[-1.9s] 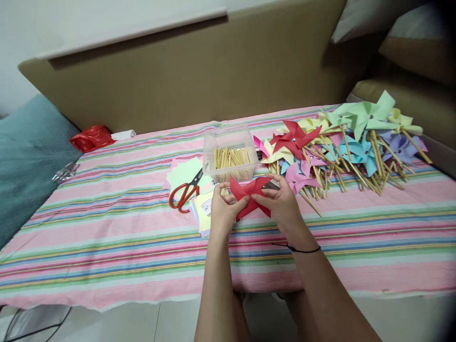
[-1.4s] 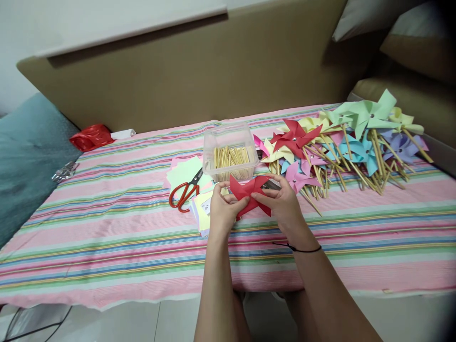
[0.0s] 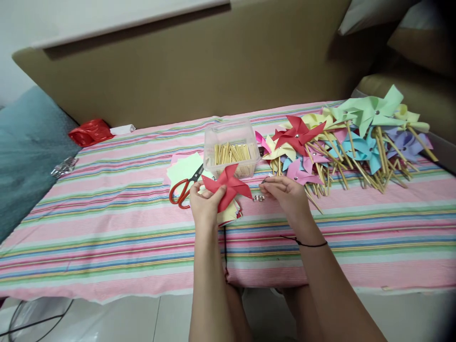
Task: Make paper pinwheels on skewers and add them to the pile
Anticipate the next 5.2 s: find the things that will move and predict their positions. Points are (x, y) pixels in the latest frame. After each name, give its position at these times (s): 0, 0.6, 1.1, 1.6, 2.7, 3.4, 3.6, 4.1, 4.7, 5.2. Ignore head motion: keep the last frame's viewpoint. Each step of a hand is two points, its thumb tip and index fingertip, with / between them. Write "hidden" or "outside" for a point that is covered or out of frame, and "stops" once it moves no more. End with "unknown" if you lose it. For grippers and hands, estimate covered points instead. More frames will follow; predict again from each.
red paper pinwheel: (227, 186) (221, 186) (225, 185) (231, 185) (240, 186) stops
metal thumbtack: hidden hidden (251, 188) (261, 184) (248, 191) stops
left hand: (227, 185)/(207, 183) (219, 185)/(200, 185) (224, 185)/(204, 183) (231, 184)/(209, 182) (246, 187)/(221, 179) stops
right hand: (262, 184)/(264, 182) (259, 198)/(255, 203) (254, 186)/(256, 188) (263, 180)/(264, 182) (249, 189)/(250, 191) stops

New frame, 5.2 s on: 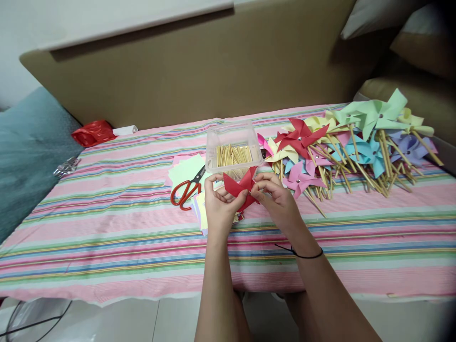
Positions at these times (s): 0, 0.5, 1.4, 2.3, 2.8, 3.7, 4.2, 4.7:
red paper pinwheel: (243, 188) (243, 188) (245, 189) (248, 190) (249, 191) (252, 193) (248, 191) (236, 191)
left hand: (249, 190)/(224, 180) (251, 191)/(224, 180) (252, 191)/(227, 181) (251, 191)/(225, 181) (251, 192)/(227, 181) (252, 194)/(228, 182) (248, 190)/(227, 179) (238, 192)/(217, 179)
right hand: (252, 190)/(252, 195) (253, 189)/(252, 195) (253, 189)/(254, 195) (253, 192)/(276, 169) (253, 192)/(273, 163) (255, 192)/(275, 161) (253, 193)/(272, 163) (253, 192)/(264, 166)

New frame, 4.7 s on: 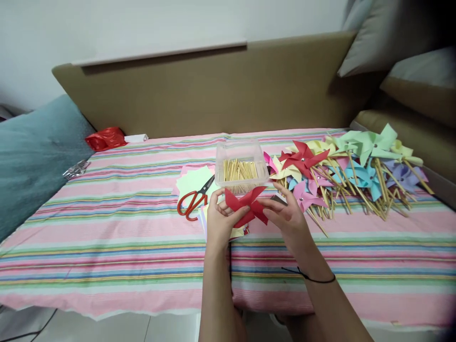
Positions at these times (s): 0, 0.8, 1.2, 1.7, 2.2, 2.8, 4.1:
red paper pinwheel: (248, 205) (206, 198) (210, 199) (200, 201) (224, 203) (247, 211) (248, 218)
wooden skewer: hidden hidden hidden hidden (252, 196) (265, 209) (263, 213)
left hand: (251, 207)/(229, 192) (203, 198)/(192, 196) (208, 200)/(197, 197) (199, 202)/(189, 196) (222, 204)/(211, 194) (248, 208)/(234, 189) (249, 208)/(233, 191)
right hand: (265, 208)/(273, 184) (226, 172)/(229, 173) (226, 177)/(231, 178) unknown

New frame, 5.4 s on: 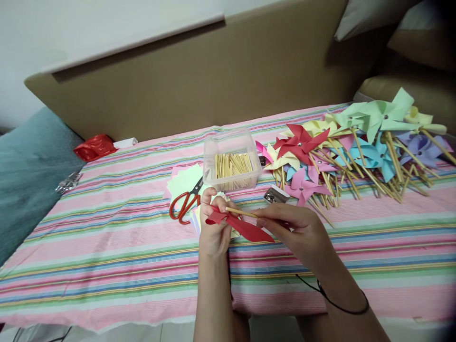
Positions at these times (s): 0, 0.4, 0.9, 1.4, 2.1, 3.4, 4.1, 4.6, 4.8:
red paper pinwheel: (235, 223) (237, 226) (234, 228) (231, 230) (237, 226) (226, 191) (317, 120) (325, 119) (328, 115)
metal thumbtack: hidden hidden hidden hidden hidden hidden (317, 118) (325, 118) (327, 115)
wooden skewer: (251, 215) (250, 219) (246, 222) (245, 222) (250, 221) (260, 202) (341, 156) (343, 144) (347, 143)
left hand: (229, 214)/(214, 195) (227, 217)/(214, 197) (223, 214)/(210, 197) (216, 204)/(209, 199) (231, 215)/(211, 189) (226, 192)/(204, 191) (239, 198)/(218, 181) (234, 196)/(220, 184) (216, 191)/(206, 187)
right hand: (258, 220)/(250, 215) (258, 223)/(248, 217) (254, 224)/(245, 221) (253, 227)/(242, 221) (259, 222)/(250, 220) (272, 209)/(270, 207) (350, 169)/(349, 170) (351, 149)/(355, 162) (357, 157)/(355, 172)

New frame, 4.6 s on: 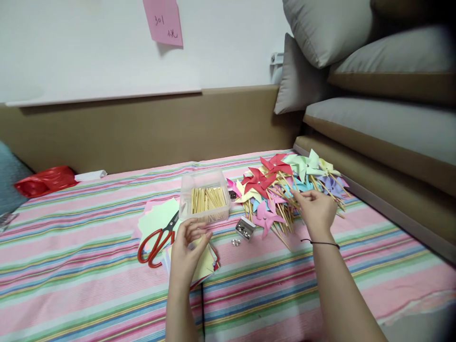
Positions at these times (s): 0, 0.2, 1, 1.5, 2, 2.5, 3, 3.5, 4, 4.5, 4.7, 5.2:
small white labeled eraser: hidden (192, 253) (190, 257) (168, 257) (156, 258) (156, 255) (186, 263) (189, 258) (181, 260) stops
yellow paper square with diagonal cuts: (202, 262) (202, 262) (202, 262) (173, 280) (169, 271) (174, 266) (204, 238) (219, 231) (207, 246) (206, 246) (208, 248) (216, 249)
left hand: (209, 233)/(197, 221) (193, 229)/(184, 225) (195, 266)/(188, 252) (176, 258)/(170, 255) (162, 257)/(157, 258) (165, 257)/(161, 257) (193, 265)/(187, 263) (197, 258)/(188, 248) (216, 232)/(216, 226) (219, 235)/(215, 229) (220, 235)/(217, 231) (228, 237)/(224, 234)
right hand: (293, 189)/(298, 199) (293, 197)/(295, 208) (211, 269)/(204, 262) (206, 271)/(198, 267) (209, 252)/(210, 263) (211, 248)/(212, 259) (231, 231)/(230, 232) (244, 227)/(243, 227) (236, 231)/(234, 235) (240, 237)/(237, 236) (238, 243)/(235, 239) (233, 236)/(236, 236)

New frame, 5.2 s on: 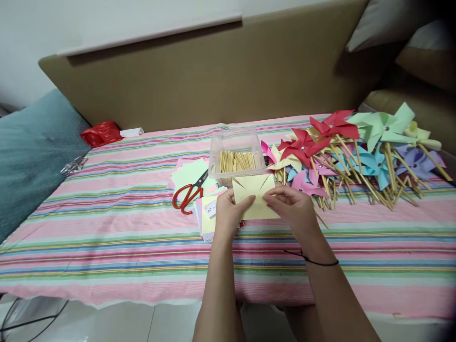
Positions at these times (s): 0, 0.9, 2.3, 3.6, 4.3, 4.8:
yellow paper square with diagonal cuts: (256, 197) (256, 194) (256, 197) (259, 222) (263, 220) (263, 225)
left hand: (258, 196)/(252, 193) (257, 193)/(250, 186) (258, 195)/(245, 184) (254, 200)/(243, 189) (261, 213)/(256, 198) (262, 213)/(253, 203)
right hand: (263, 196)/(266, 197) (264, 192)/(277, 174) (262, 195)/(276, 174) (260, 216)/(263, 189) (263, 214)/(265, 187) (263, 218)/(262, 190)

